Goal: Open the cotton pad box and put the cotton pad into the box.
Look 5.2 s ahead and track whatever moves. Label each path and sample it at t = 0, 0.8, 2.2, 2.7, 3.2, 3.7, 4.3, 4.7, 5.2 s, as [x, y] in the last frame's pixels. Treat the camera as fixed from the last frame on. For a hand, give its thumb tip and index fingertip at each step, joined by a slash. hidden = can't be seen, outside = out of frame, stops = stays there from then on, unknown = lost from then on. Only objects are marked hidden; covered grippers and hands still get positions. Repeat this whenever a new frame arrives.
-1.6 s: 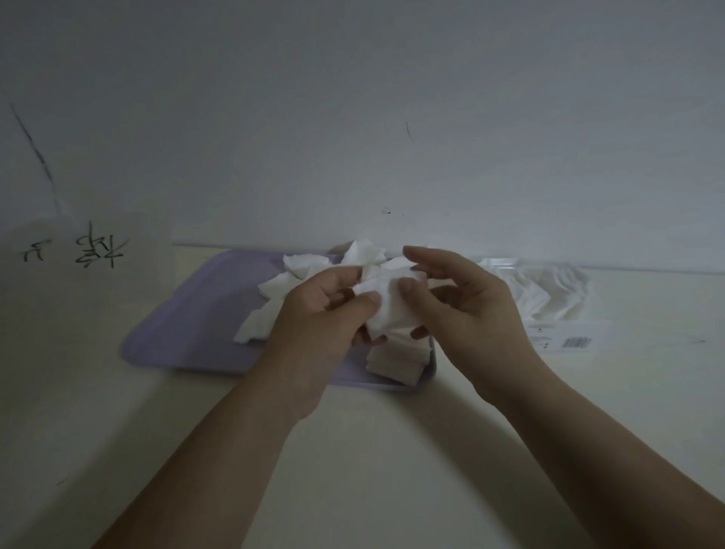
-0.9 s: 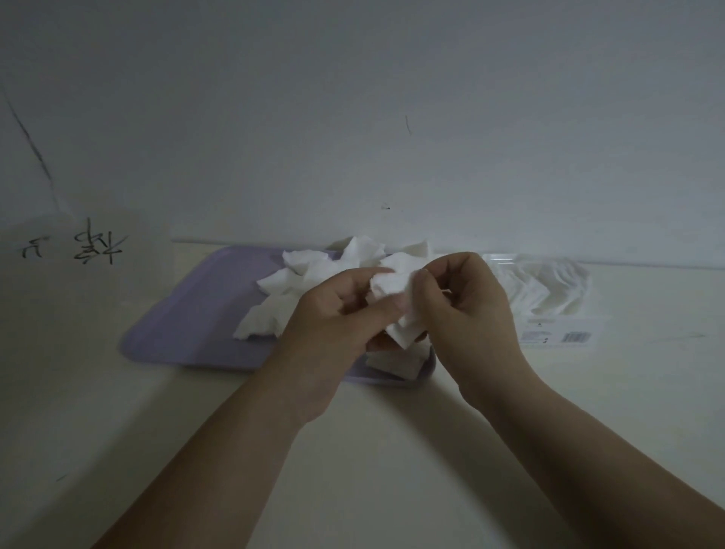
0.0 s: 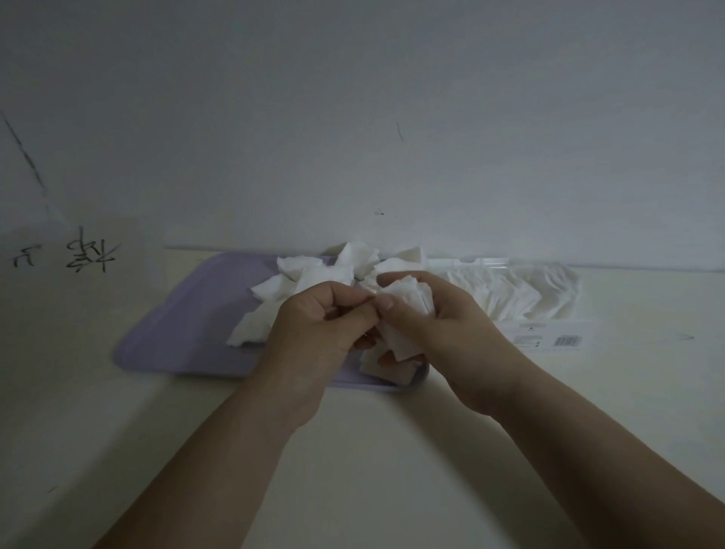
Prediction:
stack of white cotton pads: [406, 315] [414, 317] [430, 286] [425, 285] [392, 299] [400, 302] [387, 316] [386, 316] [409, 292]
small bunch of white cotton pads: [387, 360] [387, 360] [387, 339] [357, 274] hidden hidden hidden hidden hidden
left hand: [370, 309]/[372, 305] [343, 280]/[331, 262] [387, 348]/[387, 328] [351, 282]/[361, 270] [370, 299]/[367, 284] [373, 303]/[376, 292] [374, 332]/[390, 274] [410, 350]/[394, 271] [381, 336]/[368, 326]
right hand: [384, 299]/[379, 291] [418, 280]/[399, 290] [430, 294]/[417, 281] [421, 290]/[428, 265] [414, 273]/[386, 282] [393, 293]/[393, 271] [389, 294]/[367, 297] [389, 297]/[367, 312] [411, 291]/[405, 286]

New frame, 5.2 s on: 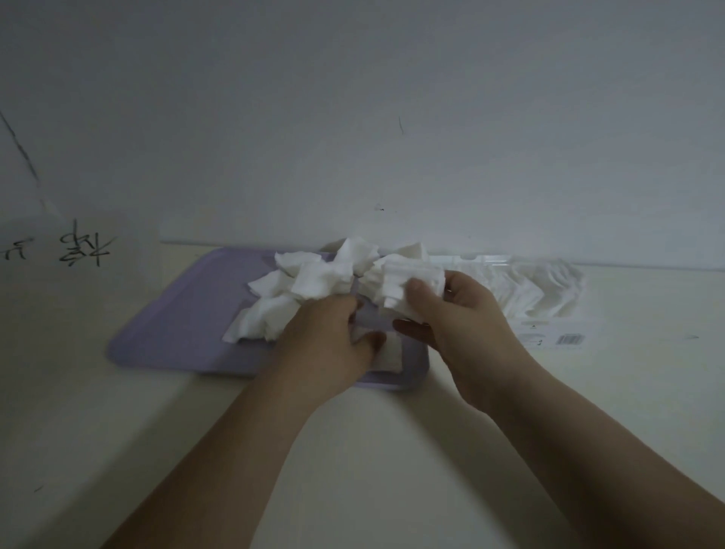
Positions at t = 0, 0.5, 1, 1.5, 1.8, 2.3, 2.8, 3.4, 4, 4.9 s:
stack of white cotton pads: [410, 289] [413, 288] [391, 301] [418, 290] [417, 292] [389, 301] [505, 246] [489, 286] hidden hidden
white cotton pad: [377, 349] [358, 302] [373, 300] hidden hidden hidden hidden hidden hidden hidden
white cotton pad: hidden [371, 362] [371, 362] [368, 349] [368, 322] [372, 303] hidden hidden hidden hidden
left hand: [381, 334]/[368, 323] [349, 289]/[343, 286] [378, 303]/[360, 286] [366, 340]/[354, 340] [371, 318]/[368, 284] [372, 308]/[353, 281] [422, 285]/[419, 273] [465, 301]/[464, 305] [461, 307]/[466, 305] [332, 284]/[341, 282]
right hand: [413, 287]/[406, 282] [411, 282]/[416, 280] [388, 279]/[372, 291] [427, 273]/[424, 275] [420, 277]/[420, 273] [403, 279]/[382, 288] [495, 235]/[507, 230] [481, 289]/[503, 277] [469, 305]/[482, 314] [383, 317]/[378, 321]

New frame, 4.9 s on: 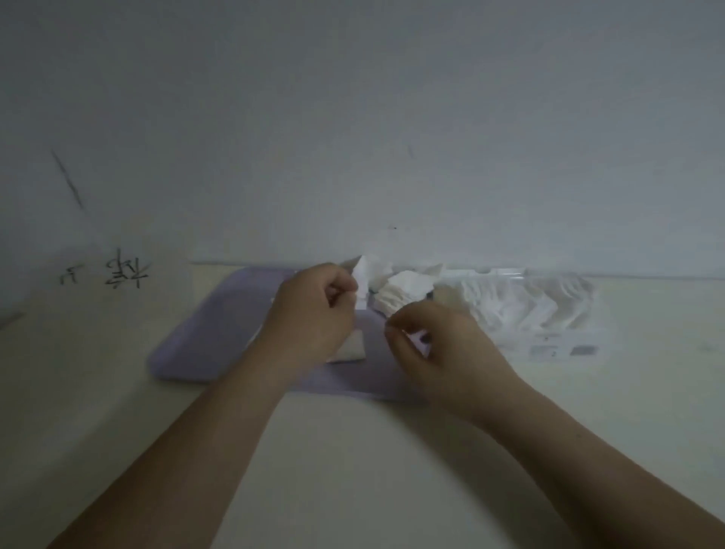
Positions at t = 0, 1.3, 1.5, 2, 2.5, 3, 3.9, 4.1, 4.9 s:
stack of white cotton pads: [346, 346] [326, 325] [323, 325] [317, 315] [347, 311] [347, 322] [332, 324] [342, 325] [344, 327]
white cotton pad: hidden hidden hidden hidden [311, 337] [297, 320] hidden hidden hidden
left hand: [346, 300]/[354, 298] [315, 313]/[314, 323] [311, 316]/[310, 321] [313, 300]/[307, 297] [313, 338]/[298, 335] [307, 311]/[317, 293] [321, 330]/[311, 298] [335, 347]/[318, 306] [330, 329]/[327, 301]
right hand: [394, 330]/[389, 334] [337, 320]/[328, 309] [338, 308]/[334, 299] [313, 295]/[312, 306] [351, 303]/[350, 313] [341, 318]/[347, 329] [338, 332]/[337, 321] [340, 343]/[337, 325] [354, 306]/[346, 322]

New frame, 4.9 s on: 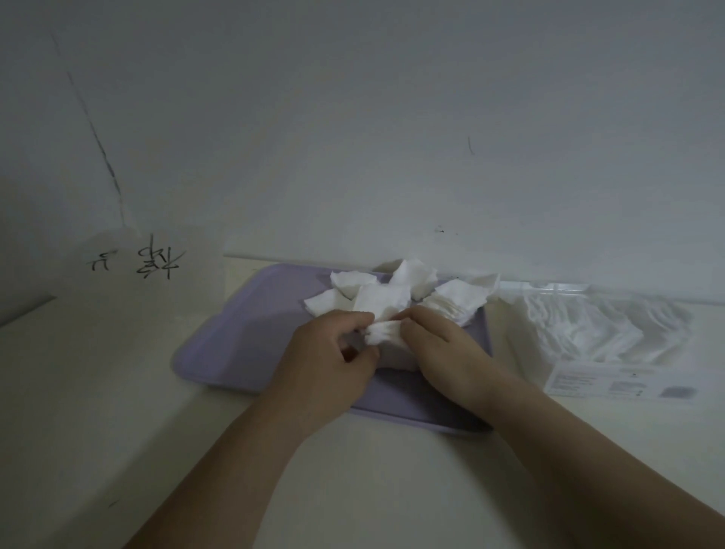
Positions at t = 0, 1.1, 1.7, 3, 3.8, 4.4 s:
stack of white cotton pads: [391, 343] [431, 297] [411, 304] [387, 332] [393, 313] [390, 312]
small bunch of white cotton pads: [381, 301] [391, 321] [359, 307] hidden hidden hidden
left hand: [375, 344]/[373, 312] [389, 328]/[378, 321] [360, 322]/[360, 288] [386, 355]/[383, 321] [382, 329]/[360, 298] [366, 321]/[385, 285]
right hand: [403, 321]/[392, 336] [429, 301]/[430, 304] [404, 315]/[406, 311] [383, 360]/[393, 325] [384, 347]/[389, 305] [399, 294]/[385, 305]

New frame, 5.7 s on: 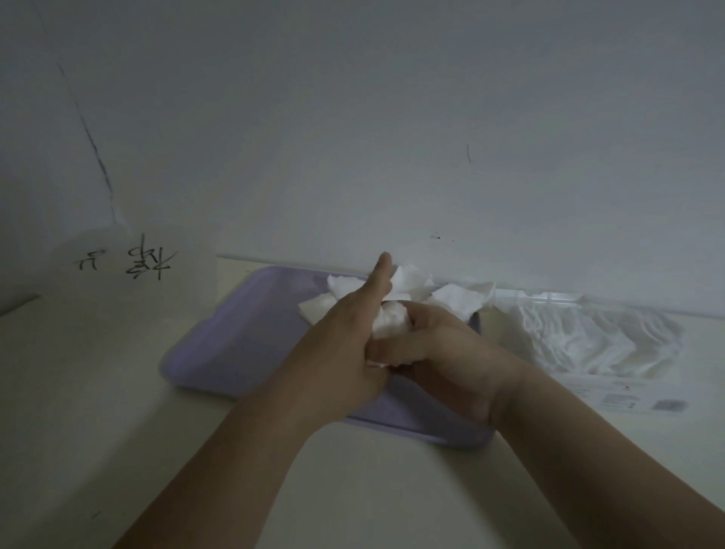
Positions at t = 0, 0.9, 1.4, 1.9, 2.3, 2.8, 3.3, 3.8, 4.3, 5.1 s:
stack of white cotton pads: [389, 325] [397, 310] [387, 296] [441, 308] [654, 301] [614, 339] [598, 346] hidden hidden hidden
left hand: [388, 353]/[389, 260] [393, 324]/[385, 287] [383, 331]/[379, 255] [436, 314]/[423, 268] [548, 334]/[572, 304] [591, 385]/[584, 379] [614, 393]/[592, 369] [602, 392]/[598, 365] [595, 400]/[586, 364] [632, 418]/[620, 375]
right hand: [376, 355]/[357, 333] [411, 343]/[389, 288] unknown

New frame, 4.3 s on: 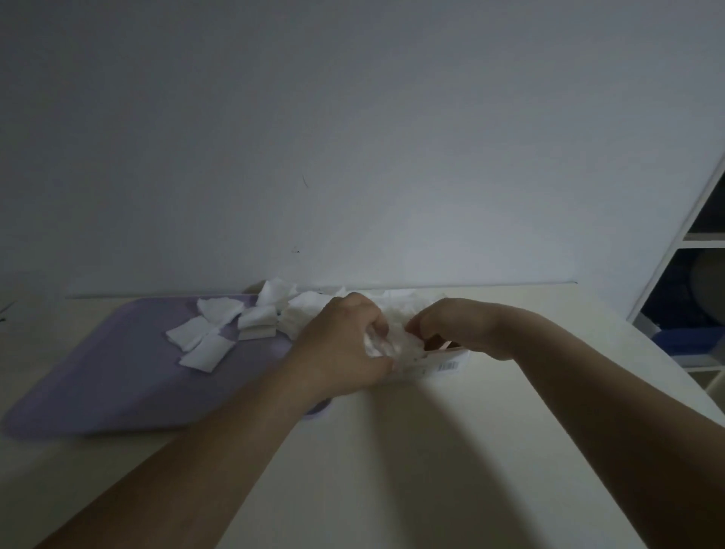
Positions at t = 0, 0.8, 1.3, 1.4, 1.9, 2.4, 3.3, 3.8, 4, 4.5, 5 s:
thick pile of white cotton pads: [302, 314] [302, 314] [302, 314] [302, 314] [302, 314] [302, 314] [302, 314] [302, 314] [302, 314] [302, 314] [282, 329]
white cotton pad: [190, 333] [190, 333] [190, 333] [190, 333] [190, 333] [190, 333] [190, 333] [190, 333] [190, 333] [198, 331] [207, 330]
left hand: [393, 358]/[388, 335] [415, 365]/[414, 337] [392, 362]/[387, 336] [398, 351]/[389, 334] [396, 348]/[406, 347] [392, 349]/[403, 346] [357, 339]/[348, 334] [378, 368]/[381, 315] [386, 357]/[390, 305] [215, 335]/[223, 325] [191, 334]/[185, 356]
right hand: [422, 341]/[412, 355] [466, 315]/[430, 318] [438, 358]/[396, 341] [472, 328]/[428, 315] [406, 348]/[397, 297] [395, 324]/[399, 314] [363, 374]/[398, 361] [386, 341]/[396, 321] [404, 353]/[422, 359] [297, 321]/[294, 300] [269, 322]/[283, 338]

